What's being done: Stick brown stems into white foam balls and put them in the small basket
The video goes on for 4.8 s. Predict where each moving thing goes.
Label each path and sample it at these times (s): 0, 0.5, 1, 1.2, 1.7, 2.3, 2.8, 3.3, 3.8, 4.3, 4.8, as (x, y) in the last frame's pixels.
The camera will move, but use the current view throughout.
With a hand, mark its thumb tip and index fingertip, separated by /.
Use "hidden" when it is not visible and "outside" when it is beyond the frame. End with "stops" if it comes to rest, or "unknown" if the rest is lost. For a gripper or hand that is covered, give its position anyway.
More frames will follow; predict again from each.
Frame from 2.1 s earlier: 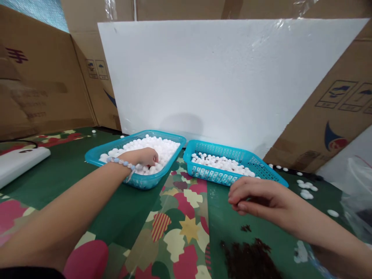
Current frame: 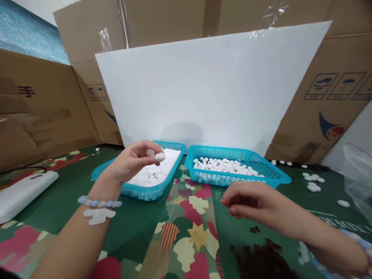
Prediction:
white foam balls: (159, 157) (203, 184) (224, 183) (230, 190) (234, 200) (235, 202) (225, 187) (218, 189) (224, 200) (228, 205) (229, 206)
left hand: (159, 158)/(156, 155) (199, 184)/(200, 181) (213, 183)/(229, 181) (217, 190)/(238, 190) (221, 199)/(243, 201) (229, 199)/(244, 207) (216, 188)/(226, 182) (220, 191)/(222, 186) (219, 199)/(228, 193) (223, 204)/(233, 193) (224, 205)/(235, 204)
right hand: (229, 208)/(224, 212) (253, 188)/(247, 191) (235, 194)/(230, 184) (236, 196)/(234, 191) (236, 203)/(237, 197) (229, 199)/(235, 202) (237, 198)/(240, 190) (252, 198)/(264, 187) (257, 209)/(266, 202) (247, 213)/(252, 194) (244, 208)/(243, 185)

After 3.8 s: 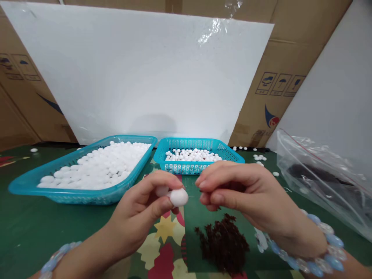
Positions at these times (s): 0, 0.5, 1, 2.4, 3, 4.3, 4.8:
white foam balls: (178, 197) (183, 201) (184, 202) (183, 202) (183, 197) (185, 187) (189, 185)
small brown stem: hidden (196, 204) (196, 205) (198, 205) (192, 195) hidden (199, 180)
left hand: (175, 196)/(181, 189) (179, 200)/(187, 188) (180, 201)/(189, 198) (165, 193)/(176, 188) (181, 199)/(186, 194) (183, 188)/(189, 182) (185, 189)/(194, 181)
right hand: (206, 201)/(208, 195) (198, 206)/(198, 187) (196, 202)/(192, 179) (198, 202)/(195, 190) (191, 194)/(191, 186) (195, 181)/(189, 175) (199, 175)/(198, 172)

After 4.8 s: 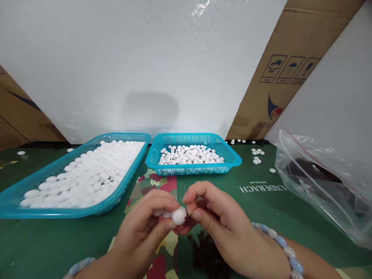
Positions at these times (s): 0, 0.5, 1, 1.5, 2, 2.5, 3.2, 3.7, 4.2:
white foam balls: (178, 215) (188, 225) (196, 183) (188, 158) (187, 161) (187, 163) (189, 173) (187, 170) (189, 173)
small brown stem: (188, 218) (192, 199) (197, 180) (203, 160) (195, 167) (195, 168) (198, 179) stops
left hand: (174, 217)/(183, 214) (180, 226)/(194, 225) (193, 185)/(204, 179) (189, 161)/(187, 150) (190, 166)/(189, 157) (190, 167)/(189, 160) (191, 173)/(189, 170) (189, 174)/(184, 171) (181, 180)/(181, 160)
right hand: (188, 207)/(186, 208) (197, 219)/(190, 225) (216, 182)/(210, 203) (199, 167)/(202, 166) (194, 170)/(199, 169) (193, 169)/(200, 172) (195, 173)/(204, 184) (202, 173)/(204, 185) (195, 171)/(200, 181)

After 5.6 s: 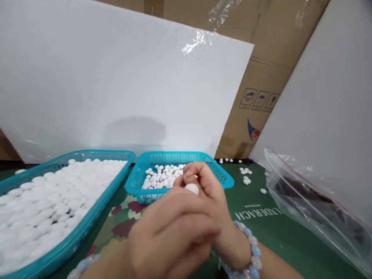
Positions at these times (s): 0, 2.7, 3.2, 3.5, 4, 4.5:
white foam balls: hidden hidden hidden hidden (117, 178) (157, 195)
right hand: (187, 174)/(189, 182) (203, 161)/(203, 161) unknown

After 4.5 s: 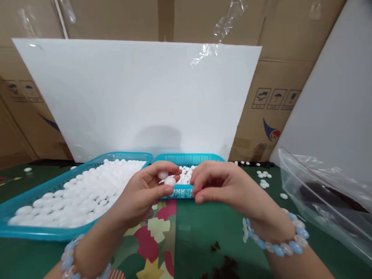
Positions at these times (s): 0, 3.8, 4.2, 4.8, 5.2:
white foam balls: (168, 180) hidden hidden (123, 182) (151, 183)
left hand: (176, 184)/(176, 171) (101, 182)/(100, 182) (91, 163)/(94, 165) (130, 184)/(134, 175) (155, 179)/(157, 183)

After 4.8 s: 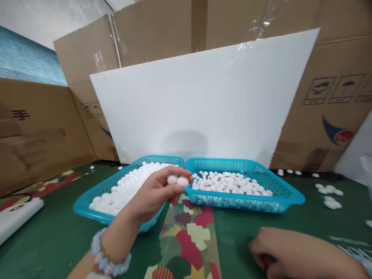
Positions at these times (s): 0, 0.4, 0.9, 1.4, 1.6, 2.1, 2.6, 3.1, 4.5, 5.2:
white foam balls: (178, 181) (206, 185) (221, 187) (218, 184) (219, 185) (225, 191) (226, 195) (228, 200) (230, 215) (223, 203)
small brown stem: hidden hidden hidden hidden hidden (247, 200) (249, 204) (250, 211) hidden hidden
left hand: (185, 184)/(185, 176) (211, 182)/(211, 186) (227, 187)/(227, 182) (225, 181)/(228, 183) (223, 182)/(227, 182) (231, 191)/(231, 185) (236, 194)/(235, 195) (240, 195)/(232, 200) (246, 219)/(240, 220) (238, 207)/(222, 207)
right hand: (273, 277)/(265, 277) (258, 249)/(255, 253) (244, 210)/(259, 215) (246, 193)/(249, 185) (245, 202)/(255, 210) (246, 195)/(249, 207) (256, 201)/(253, 215) (256, 205)/(257, 224) (262, 216)/(237, 214) (254, 193)/(257, 184)

